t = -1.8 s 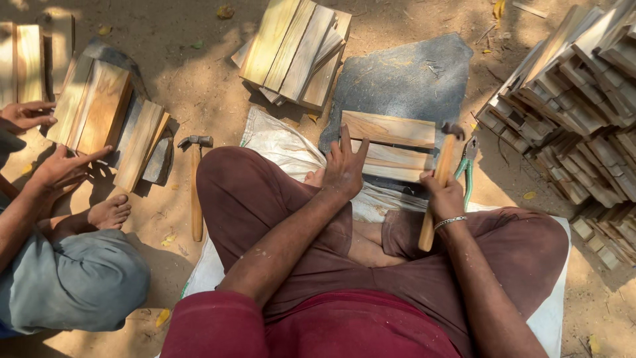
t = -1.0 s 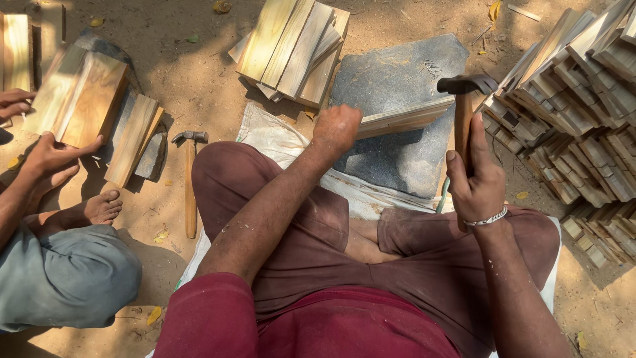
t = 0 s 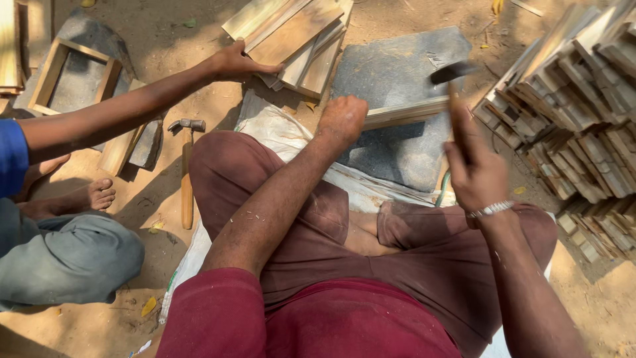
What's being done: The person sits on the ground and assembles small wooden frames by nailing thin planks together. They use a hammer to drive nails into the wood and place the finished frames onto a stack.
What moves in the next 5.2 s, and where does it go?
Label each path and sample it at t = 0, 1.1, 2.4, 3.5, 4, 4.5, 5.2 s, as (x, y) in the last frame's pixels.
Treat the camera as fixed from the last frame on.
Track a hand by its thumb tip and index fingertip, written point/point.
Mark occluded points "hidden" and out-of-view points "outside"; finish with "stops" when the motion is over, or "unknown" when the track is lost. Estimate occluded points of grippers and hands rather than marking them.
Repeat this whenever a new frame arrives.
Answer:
claw hammer with wooden handle: (458, 114) (492, 181) (407, 225) stops
wooden panel of joined planks: (397, 114) (419, 123) (435, 145) outside outside hidden hidden
wide orange-brown plank: (296, 35) (296, 35) (296, 35) (296, 35) (296, 35) (296, 35) (288, 51)
left hand: (354, 116)/(358, 111) (415, 109)/(424, 107) (385, 117)/(381, 107) (337, 123)/(336, 116) (344, 136)/(337, 128) (309, 85)/(281, 62) (298, 76)/(239, 47)
right hand: (444, 145)/(467, 104) (473, 200)/(512, 166) (474, 208)/(503, 181) outside outside unknown

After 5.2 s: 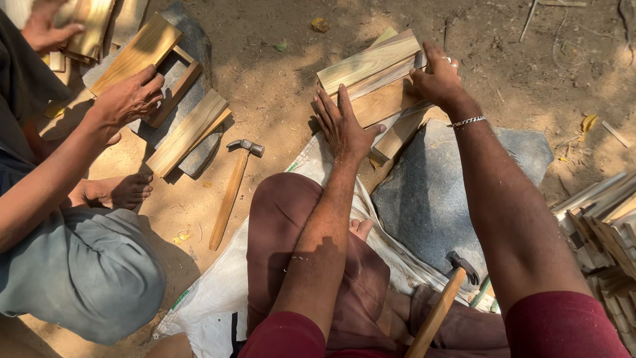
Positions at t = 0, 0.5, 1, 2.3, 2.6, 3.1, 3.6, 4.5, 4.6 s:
claw hammer with wooden handle: (440, 306) (440, 306) (440, 306) (440, 315) (438, 314) (475, 330) (499, 300) (504, 296) (505, 295)
wide orange-brown plank: (383, 103) (431, 134) (452, 222) (475, 233) (475, 233) (475, 233) (466, 237) stops
wide pale yellow plank: (369, 61) (425, 82) (454, 180) (447, 177) stops
narrow wooden strip: (378, 80) (428, 108) (448, 198) (441, 194) stops
left hand: (383, 129)/(340, 86) (415, 158)/(387, 106) (428, 231)/(426, 175) (502, 175)/(500, 170) (530, 168)/(532, 169) (535, 169)/(541, 168) (475, 229)/(476, 228) (473, 231)/(472, 231) (473, 232)/(473, 232)
right hand: (412, 74)/(428, 43) (468, 114)/(485, 81) (463, 241)/(501, 217) (492, 279)/(529, 262) (451, 309)/(484, 277) (484, 338)/(507, 312) (497, 318)/(509, 304) (497, 311)/(504, 305) (497, 308)/(504, 307)

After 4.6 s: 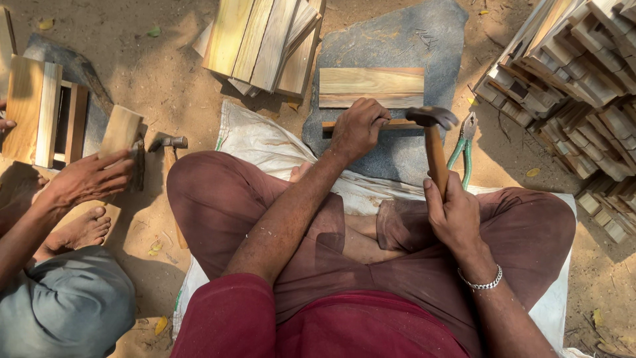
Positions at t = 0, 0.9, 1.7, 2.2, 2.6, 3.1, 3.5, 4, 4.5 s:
claw hammer with wooden handle: (437, 164) (444, 151) (455, 129) (423, 121) (441, 143) (411, 139) (425, 117) (423, 122) (476, 83)
wide orange-brown plank: (390, 124) (389, 125) (383, 124) (381, 125) (380, 142) (379, 138) (373, 140) (375, 142) (383, 145)
narrow wooden strip: (383, 100) (383, 100) (383, 100) (383, 100) (383, 100) (383, 100) (372, 111) (374, 115) (380, 116)
left hand: (384, 120)/(384, 120) (384, 122)/(383, 114) (377, 126)/(374, 110) (376, 123)/(375, 107) (378, 134)/(375, 115) (373, 141)/(368, 131) (343, 127)/(331, 109) (345, 129)/(332, 113) (375, 159)/(373, 130)
right hand: (424, 179)/(434, 175) (439, 176)/(450, 178) (432, 156)/(448, 154) (429, 146)/(449, 149) (428, 164)/(440, 161) (405, 158)/(419, 135) (411, 133)/(422, 123) (411, 143)/(425, 134) (458, 100)/(467, 94)

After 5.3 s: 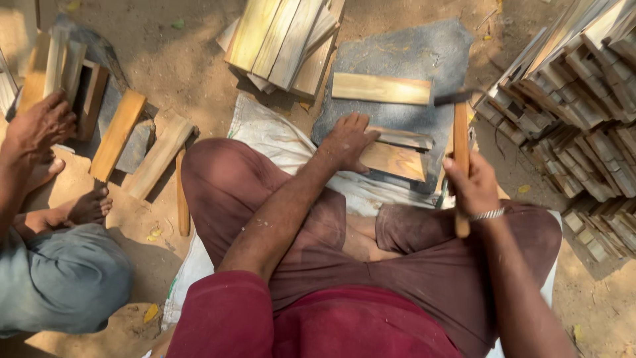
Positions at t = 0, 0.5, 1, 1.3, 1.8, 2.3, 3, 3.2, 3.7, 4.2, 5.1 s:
claw hammer with wooden handle: (461, 154) (482, 146) (432, 132) (447, 148) (499, 164) (437, 163) (441, 157) (439, 155) (441, 159) (439, 161) (448, 165)
wide orange-brown plank: (390, 160) (400, 118) (398, 112) (399, 122) (400, 148) (390, 142) (405, 139) stops
narrow wooden strip: (396, 137) hidden hidden hidden (404, 135) (394, 136) (409, 136) stops
left hand: (367, 170)/(373, 134) (355, 124)/(364, 113) (355, 121)/(367, 108) (362, 127)/(372, 115) (370, 143)/(373, 129) (371, 136)/(374, 132) (445, 49)/(443, 44) (440, 58)/(440, 48) (407, 106)/(408, 106) (400, 130)/(402, 130) (403, 132)/(403, 133)
right hand: (445, 163)/(448, 160) (454, 166)/(485, 130) (441, 161)/(457, 123) (442, 171)/(464, 134) (475, 183)/(518, 155) (428, 189)/(450, 155) (432, 183)/(453, 151) (432, 184)/(452, 152) (430, 184)/(453, 152) (430, 185)/(452, 153) (439, 192)/(463, 156)

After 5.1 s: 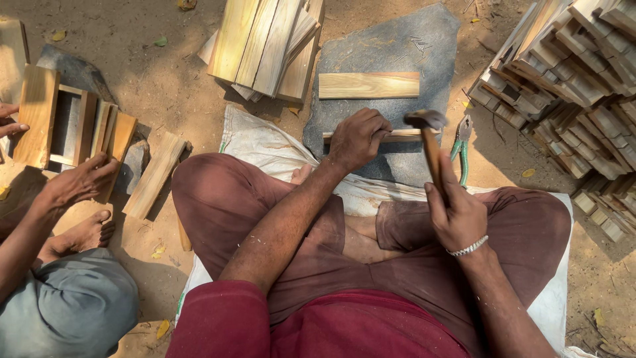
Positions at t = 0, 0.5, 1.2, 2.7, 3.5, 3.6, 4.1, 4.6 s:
claw hammer with wooden handle: (433, 159) (419, 159) (435, 158) (425, 116) (433, 117) (432, 115) (427, 85) (446, 108)
wide orange-brown plank: (396, 137) (391, 135) (393, 132) (370, 147) (387, 143) (384, 149) (383, 159) (385, 154)
wide pale yellow plank: (369, 86) (369, 86) (369, 86) (367, 100) (381, 102) (376, 109) (374, 111) (379, 106)
narrow wooden strip: (396, 132) (391, 130) (393, 127) (371, 125) (387, 123) (383, 129) (385, 137) (384, 130)
left hand: (389, 129)/(389, 129) (389, 128)/(388, 128) (384, 135)/(384, 115) (344, 125)/(339, 104) (350, 119)/(339, 98) (354, 130)/(346, 101) (364, 166)/(367, 121) (373, 149)/(356, 100)
right hand: (427, 187)/(447, 149) (425, 189)/(439, 149) (424, 184)/(441, 147) (410, 130)/(421, 125) (413, 130)/(433, 122) (420, 131)/(434, 122) (439, 71)/(440, 57) (430, 112)/(437, 107)

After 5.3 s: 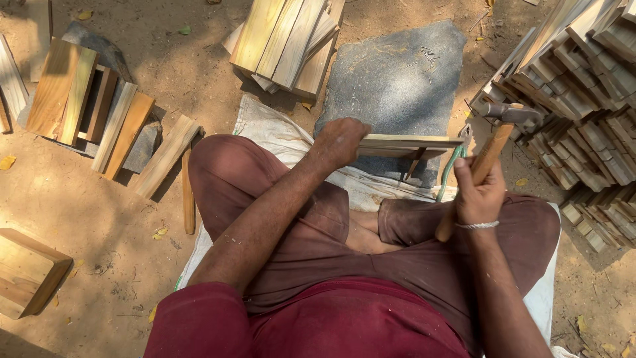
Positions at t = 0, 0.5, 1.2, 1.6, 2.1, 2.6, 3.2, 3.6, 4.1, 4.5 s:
claw hammer with wooden handle: (484, 164) (442, 169) (545, 183) (499, 176) outside outside (634, 197) (448, 161) (443, 224) (443, 224)
wide orange-brown plank: (393, 153) (393, 151) (401, 149) (404, 147) hidden hidden (390, 145) (398, 143) (467, 150) hidden
wide pale yellow plank: (407, 140) (403, 141) (409, 139) (412, 138) (508, 134) (503, 135) (392, 121) (399, 131) (405, 133) outside
narrow wooden strip: (397, 147) hidden hidden hidden hidden hidden (392, 134) (409, 137) (433, 141) hidden
left hand: (355, 142)/(365, 136) (353, 149)/(363, 140) (356, 145)/(364, 138) (365, 143)/(370, 139) (499, 139)/(496, 127) (492, 140)/(492, 128) (351, 134)/(360, 125) (359, 134)/(362, 132) (403, 171)/(399, 148) (423, 280)/(440, 263)
right hand: (463, 160)/(469, 161) (457, 184)/(468, 186) (503, 192)/(508, 189) (475, 199)/(483, 200) (580, 227)/(565, 218) (556, 221)/(545, 220) (556, 216)/(548, 206) (427, 190)/(442, 195) (455, 183)/(465, 160) outside

